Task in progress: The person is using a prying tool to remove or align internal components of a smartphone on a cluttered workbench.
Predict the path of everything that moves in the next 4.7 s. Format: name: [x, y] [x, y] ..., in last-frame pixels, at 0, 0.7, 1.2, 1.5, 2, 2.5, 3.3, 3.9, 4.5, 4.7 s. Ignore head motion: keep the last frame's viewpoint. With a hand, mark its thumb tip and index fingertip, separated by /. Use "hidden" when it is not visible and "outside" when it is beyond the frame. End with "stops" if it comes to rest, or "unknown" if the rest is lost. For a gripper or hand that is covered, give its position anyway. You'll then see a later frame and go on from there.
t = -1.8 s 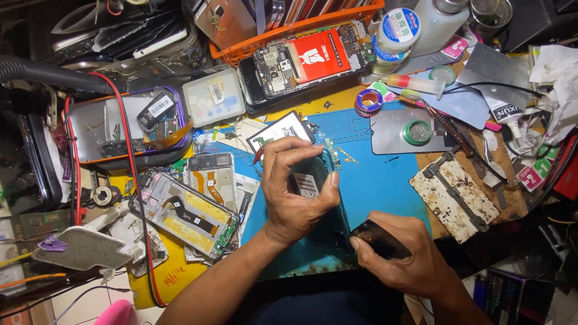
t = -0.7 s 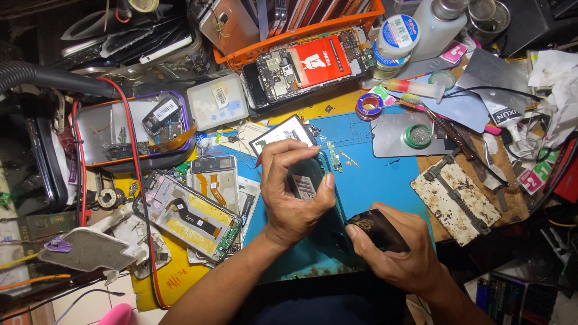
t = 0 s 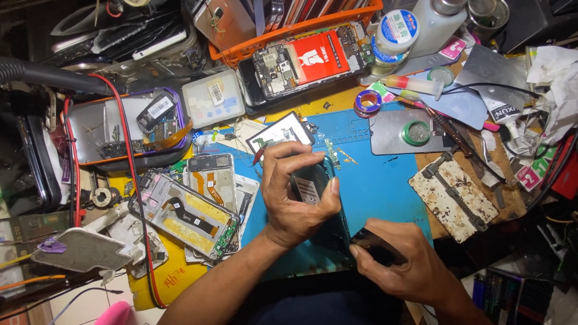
teal smartphone: [323, 208] [322, 194] [325, 207] [329, 213] [321, 213] stops
black prying card with gold emblem: [377, 246] [415, 221] [421, 221] [421, 222] [413, 217] [413, 216] [404, 223] [401, 236] [417, 218] [414, 218]
left hand: [332, 179]/[318, 155] [306, 168]/[290, 146] [291, 185]/[289, 171] [298, 192]/[299, 195] [353, 239]/[337, 195] [357, 226]/[340, 194] [356, 226]/[342, 189] [354, 225]/[355, 185] [352, 223]/[363, 204] [358, 224]/[358, 204]
right hand: [350, 246]/[372, 262] [384, 218]/[401, 238] [391, 224]/[400, 230] [391, 224]/[407, 233] [383, 216]/[384, 217] [383, 210]/[379, 214] [375, 220]/[382, 230] [374, 226]/[378, 229] [385, 215]/[386, 219] [384, 213]/[384, 214]

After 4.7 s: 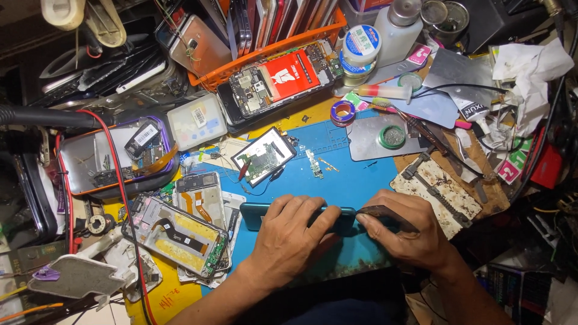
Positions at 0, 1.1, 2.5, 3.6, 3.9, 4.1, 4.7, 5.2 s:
teal smartphone: [298, 219] [298, 222] [297, 217] [297, 219] [298, 218] [296, 218] [281, 211] [283, 207]
black prying card with gold emblem: [388, 218] [382, 230] [405, 229] [381, 230] [379, 236] [403, 231] [436, 94] outside
left hand: [338, 229]/[335, 210] [356, 232]/[344, 213] [355, 229]/[339, 203] [359, 226]/[338, 209] [358, 228]/[338, 208] [356, 225]/[337, 209] [343, 209]/[321, 190] [343, 215]/[322, 184]
right hand: [359, 217]/[360, 218] [361, 224]/[362, 223] [375, 224]/[375, 224] [355, 225]/[361, 229] [358, 232]/[360, 231] [377, 228]/[376, 227] [418, 97]/[437, 90] [419, 4]/outside

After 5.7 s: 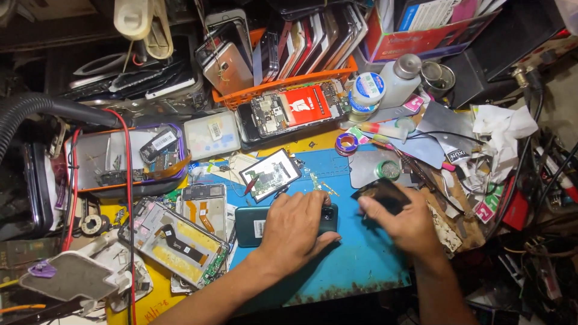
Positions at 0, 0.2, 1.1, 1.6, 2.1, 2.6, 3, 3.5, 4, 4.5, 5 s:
black prying card with gold emblem: [382, 196] [370, 201] [362, 216] [383, 219] [366, 211] [361, 221] [359, 221] [361, 214] [363, 220] [364, 210] [364, 208]
left hand: [341, 238]/[326, 204] [342, 237]/[326, 203] [345, 233]/[326, 203] [346, 235]/[326, 207] [347, 235]/[328, 206] [347, 251]/[328, 207] [340, 254]/[329, 206] [341, 246]/[343, 205] [343, 248]/[340, 200] [346, 247]/[333, 202] [348, 248]/[330, 205]
right hand: [363, 204]/[363, 205] [352, 206]/[351, 208] [343, 226]/[364, 239] [365, 224]/[364, 229] [346, 217]/[363, 232] [340, 228]/[359, 241] [341, 227]/[354, 242] [342, 223]/[352, 241] [342, 233]/[352, 248] [343, 215]/[346, 231] [342, 212]/[345, 227]

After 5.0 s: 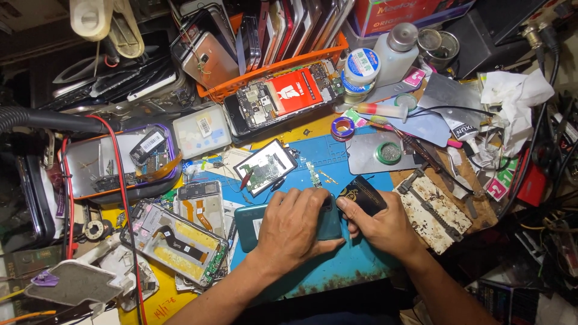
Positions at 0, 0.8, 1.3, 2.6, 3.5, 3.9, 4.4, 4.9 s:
black prying card with gold emblem: [362, 196] [364, 200] [360, 206] [351, 192] [358, 214] [359, 210] [350, 189] [356, 212]
left hand: [347, 238]/[325, 196] [347, 244]/[326, 198] [343, 244]/[329, 196] [338, 252]/[323, 198] [337, 245]/[321, 194] stops
right hand: [340, 201]/[344, 217] [343, 204]/[345, 218] [341, 204]/[344, 209] [332, 204]/[344, 219] [339, 226]/[352, 243] [339, 222]/[347, 234] [331, 202]/[341, 218] [338, 225]/[349, 240]

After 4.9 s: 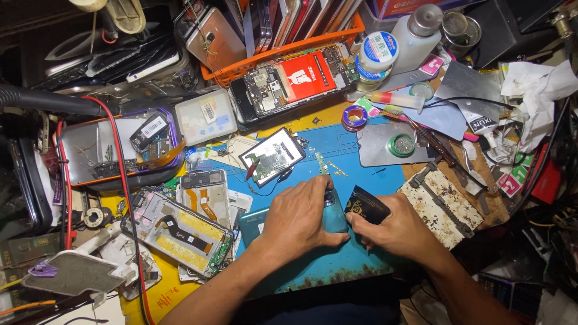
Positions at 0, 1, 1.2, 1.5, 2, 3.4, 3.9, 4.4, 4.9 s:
black prying card with gold emblem: [367, 206] [362, 183] [360, 183] [365, 200] [370, 211] [369, 211] [380, 196] [361, 188] [368, 211]
right hand: [347, 219]/[358, 234] [342, 194]/[350, 211] [341, 197]/[350, 211] [348, 214]/[358, 228] [350, 222]/[364, 238] [348, 225]/[361, 242] [358, 207]/[366, 226] [342, 204]/[355, 219] [349, 225]/[363, 239]

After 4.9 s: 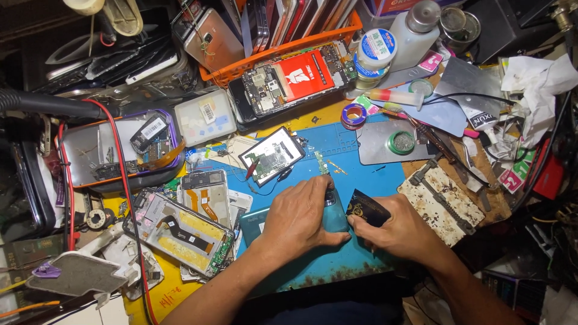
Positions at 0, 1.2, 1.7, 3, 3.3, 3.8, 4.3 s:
teal smartphone: [294, 222] [294, 221] [294, 221] [326, 195] [334, 198] [323, 212] [312, 216]
black prying card with gold emblem: [368, 209] [379, 199] [363, 190] [394, 164] [405, 178] [375, 158] [354, 153]
left hand: [348, 238]/[330, 186] [349, 239]/[330, 185] [349, 240]/[330, 186] [363, 197]/[326, 147] [368, 197]/[335, 150] [346, 186]/[318, 146] [330, 182]/[307, 153]
right hand: [349, 222]/[363, 237] [360, 211]/[370, 229] [346, 206]/[357, 221] [368, 171]/[397, 196] [373, 183]/[394, 209] [347, 161]/[372, 192] [329, 157]/[351, 183]

